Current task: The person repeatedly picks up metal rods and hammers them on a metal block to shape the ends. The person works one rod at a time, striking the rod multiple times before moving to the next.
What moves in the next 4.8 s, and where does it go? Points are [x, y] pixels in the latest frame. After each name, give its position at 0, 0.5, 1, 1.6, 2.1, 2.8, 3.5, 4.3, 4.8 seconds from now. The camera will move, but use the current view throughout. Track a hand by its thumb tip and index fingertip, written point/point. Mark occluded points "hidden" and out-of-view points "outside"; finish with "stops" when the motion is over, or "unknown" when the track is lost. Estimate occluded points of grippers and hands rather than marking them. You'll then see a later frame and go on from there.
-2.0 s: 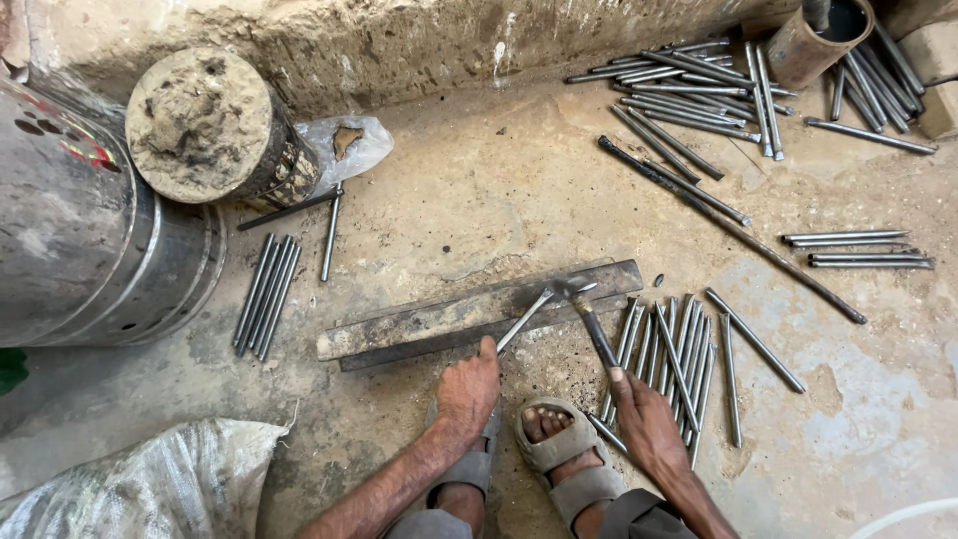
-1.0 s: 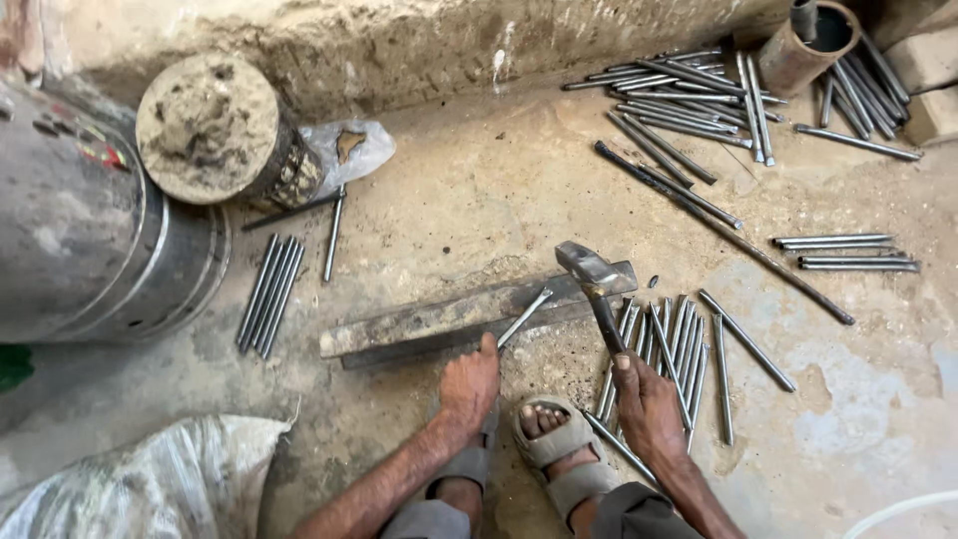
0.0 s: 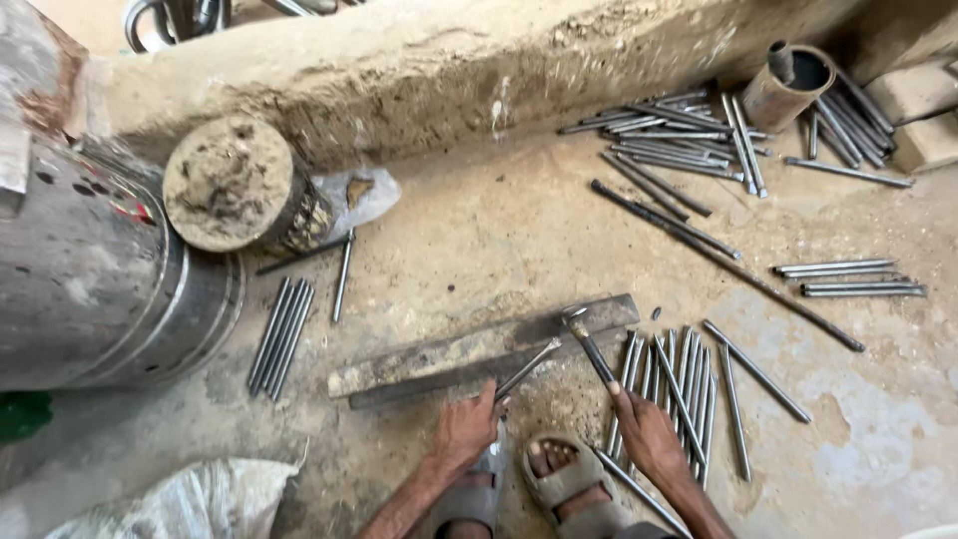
hammer with dark handle: [593, 352] [589, 362] [588, 362] [597, 361] [620, 364] [635, 348] [602, 364] [626, 359] [664, 358]
steel rod with flattened tip: [525, 370] [510, 427] [514, 411] [536, 372] [541, 359] [542, 357] [535, 360] [541, 353] [541, 355]
left hand: [495, 411]/[491, 386] [509, 432]/[502, 435] [506, 429]/[503, 434] [513, 403]/[533, 408] [516, 397]/[519, 401] [515, 394]/[519, 406] [515, 386]/[511, 418] [510, 394]/[504, 386] [511, 392]/[507, 390]
right hand: [616, 385]/[617, 405] [611, 397]/[606, 422] [610, 400]/[605, 424] [617, 403]/[601, 430] [641, 407]/[632, 441] [660, 402]/[649, 433] [628, 410]/[621, 413] [653, 421]/[638, 445] [673, 418]/[660, 447]

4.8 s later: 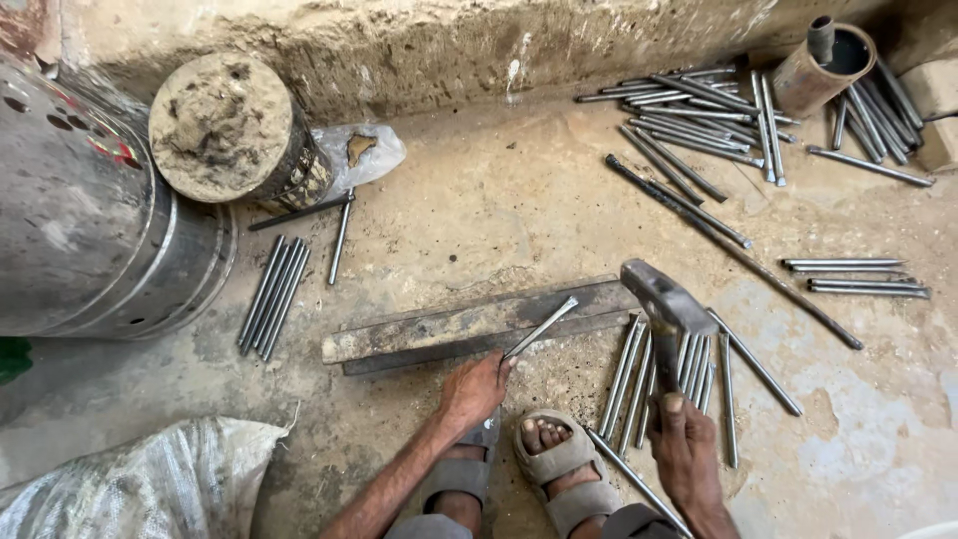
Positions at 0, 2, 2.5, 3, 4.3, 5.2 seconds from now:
hammer with dark handle: [665, 341] hidden hidden [651, 375] [606, 347] [632, 336]
steel rod: [287, 304] [287, 304] [287, 304] [286, 304] [517, 324] [523, 327]
left hand: [507, 365]/[502, 362] [308, 263]/[298, 262] [282, 326]/[245, 311] [292, 335]/[263, 331] [469, 353]/[466, 335] [470, 356]/[471, 338]

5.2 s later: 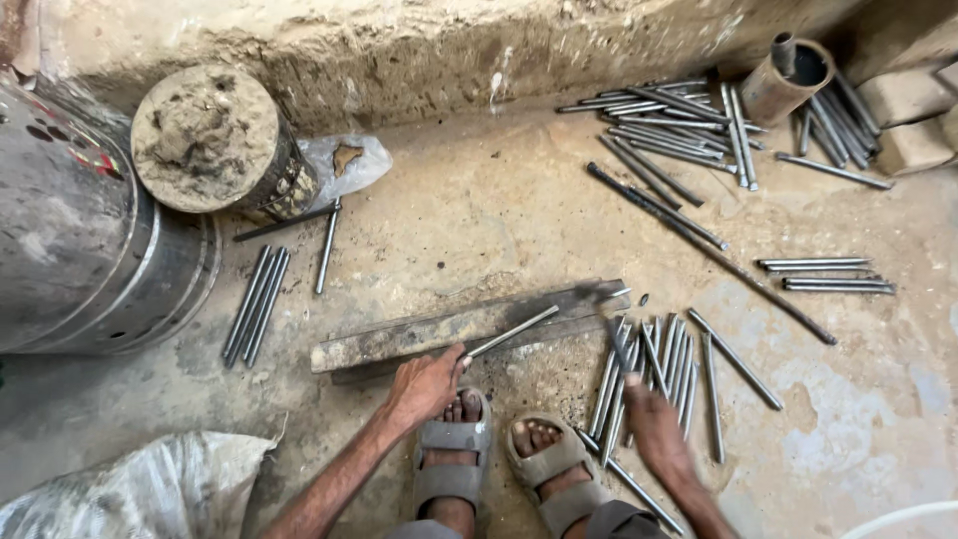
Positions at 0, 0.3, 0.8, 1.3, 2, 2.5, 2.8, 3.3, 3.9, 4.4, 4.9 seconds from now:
hammer with dark handle: [617, 338] [695, 332] [629, 344] [607, 336] [591, 346] [583, 354] [632, 321] [682, 315] [583, 333] [588, 339] [579, 344]
steel rod: [510, 332] [508, 334] [509, 331] [495, 339] [502, 337] [503, 332] [503, 332] [504, 332] [500, 331] [500, 331] [491, 363]
left hand: [459, 363]/[459, 345] [456, 366]/[456, 352] [456, 365]/[457, 351] [461, 373]/[452, 341] [459, 366]/[450, 365] [461, 366]/[451, 364] [453, 367]/[447, 363] [461, 363]/[451, 362] [447, 361]/[444, 351] [454, 358]/[448, 350] [460, 387]/[457, 368]
right hand: [633, 382]/[624, 409] [679, 386]/[649, 399] [627, 376]/[616, 392] [624, 386]/[611, 414] [603, 389]/[590, 407] [604, 382]/[596, 410] [647, 389]/[626, 406] [663, 384]/[642, 397] [602, 365]/[601, 393] [610, 369]/[612, 400] [601, 380]/[598, 397]

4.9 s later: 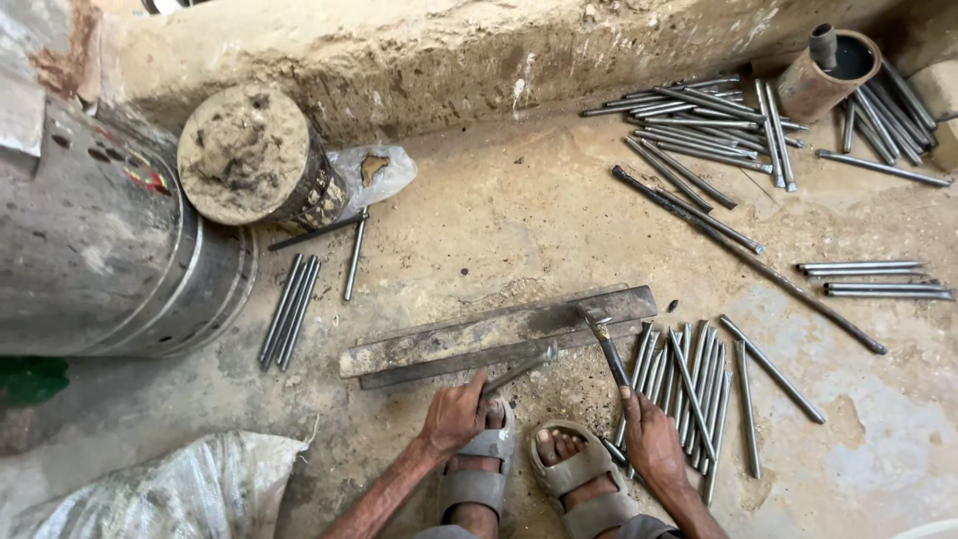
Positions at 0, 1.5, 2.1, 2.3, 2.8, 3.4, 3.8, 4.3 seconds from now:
hammer with dark handle: [609, 352] [615, 357] [618, 356] [613, 355] [637, 371] [610, 360] stops
steel rod: [518, 370] [538, 356] [547, 357] [547, 357] [548, 358] [542, 357] [535, 360] [536, 347]
left hand: [488, 394]/[485, 375] [513, 393]/[526, 409] [520, 395]/[518, 425] [519, 398]/[526, 416] [521, 394]/[531, 413] [513, 394]/[519, 410] [494, 385]/[486, 361] [489, 363]/[488, 349]
right hand: [632, 389]/[629, 407] [636, 404]/[627, 416] [641, 405]/[634, 424] [636, 399]/[634, 423] [650, 403]/[637, 410] [640, 402]/[636, 422] [639, 403]/[634, 440] [637, 407]/[625, 437]

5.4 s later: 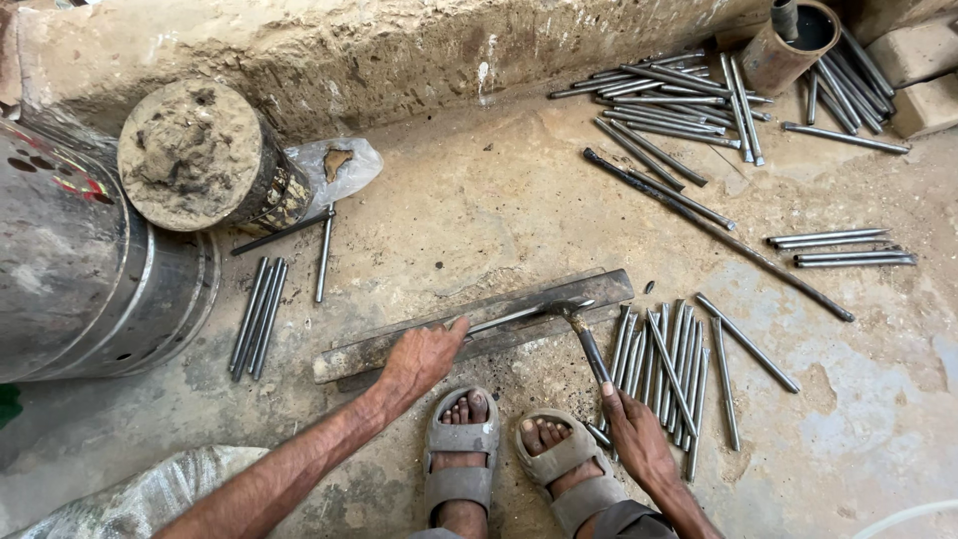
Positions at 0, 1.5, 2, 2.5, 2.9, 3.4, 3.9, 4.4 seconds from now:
hammer with dark handle: [590, 346] [597, 319] [583, 320] [578, 333] [580, 338] [575, 341] [583, 338] [593, 342]
steel rod: [498, 320] [507, 320] [507, 323] [502, 325] [504, 336] [491, 369] [515, 343] [515, 336]
left hand: [441, 337]/[445, 339] [456, 354]/[469, 326] [451, 357]/[466, 326] [454, 355]/[456, 341] [475, 365]/[465, 366] [479, 389]/[466, 378] [491, 373]/[493, 390] [486, 372]/[496, 377]
right hand: [609, 394]/[604, 417] [612, 349]/[615, 370] [607, 363]/[607, 384] [601, 370]/[607, 395] [601, 379]/[600, 410] [594, 380]/[592, 409] [600, 379]/[585, 409] [616, 387]/[608, 420]

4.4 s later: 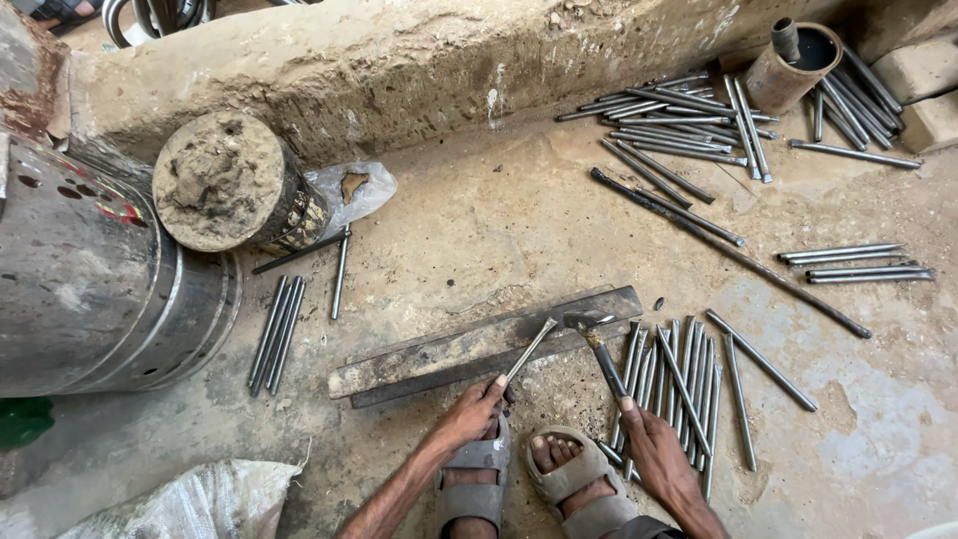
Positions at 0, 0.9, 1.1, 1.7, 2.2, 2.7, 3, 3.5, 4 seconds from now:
hammer with dark handle: [605, 359] [604, 350] [659, 330] [583, 365] [621, 350] [597, 356] [629, 347] [587, 358] [609, 358]
left hand: [498, 389]/[508, 394] [509, 376]/[508, 375] [508, 378]/[508, 377] [504, 378]/[503, 378] [501, 382]/[482, 359] [490, 382]/[479, 369] [492, 383]/[481, 368] [495, 382]/[482, 371] [502, 382]/[488, 375]
right hand: [629, 404]/[621, 439] [629, 388]/[625, 410] [674, 392]/[658, 423] [617, 397]/[612, 419] [649, 395]/[640, 436] [626, 393]/[617, 418] [640, 389]/[633, 420] [622, 394]/[615, 410] [638, 400]/[628, 439]

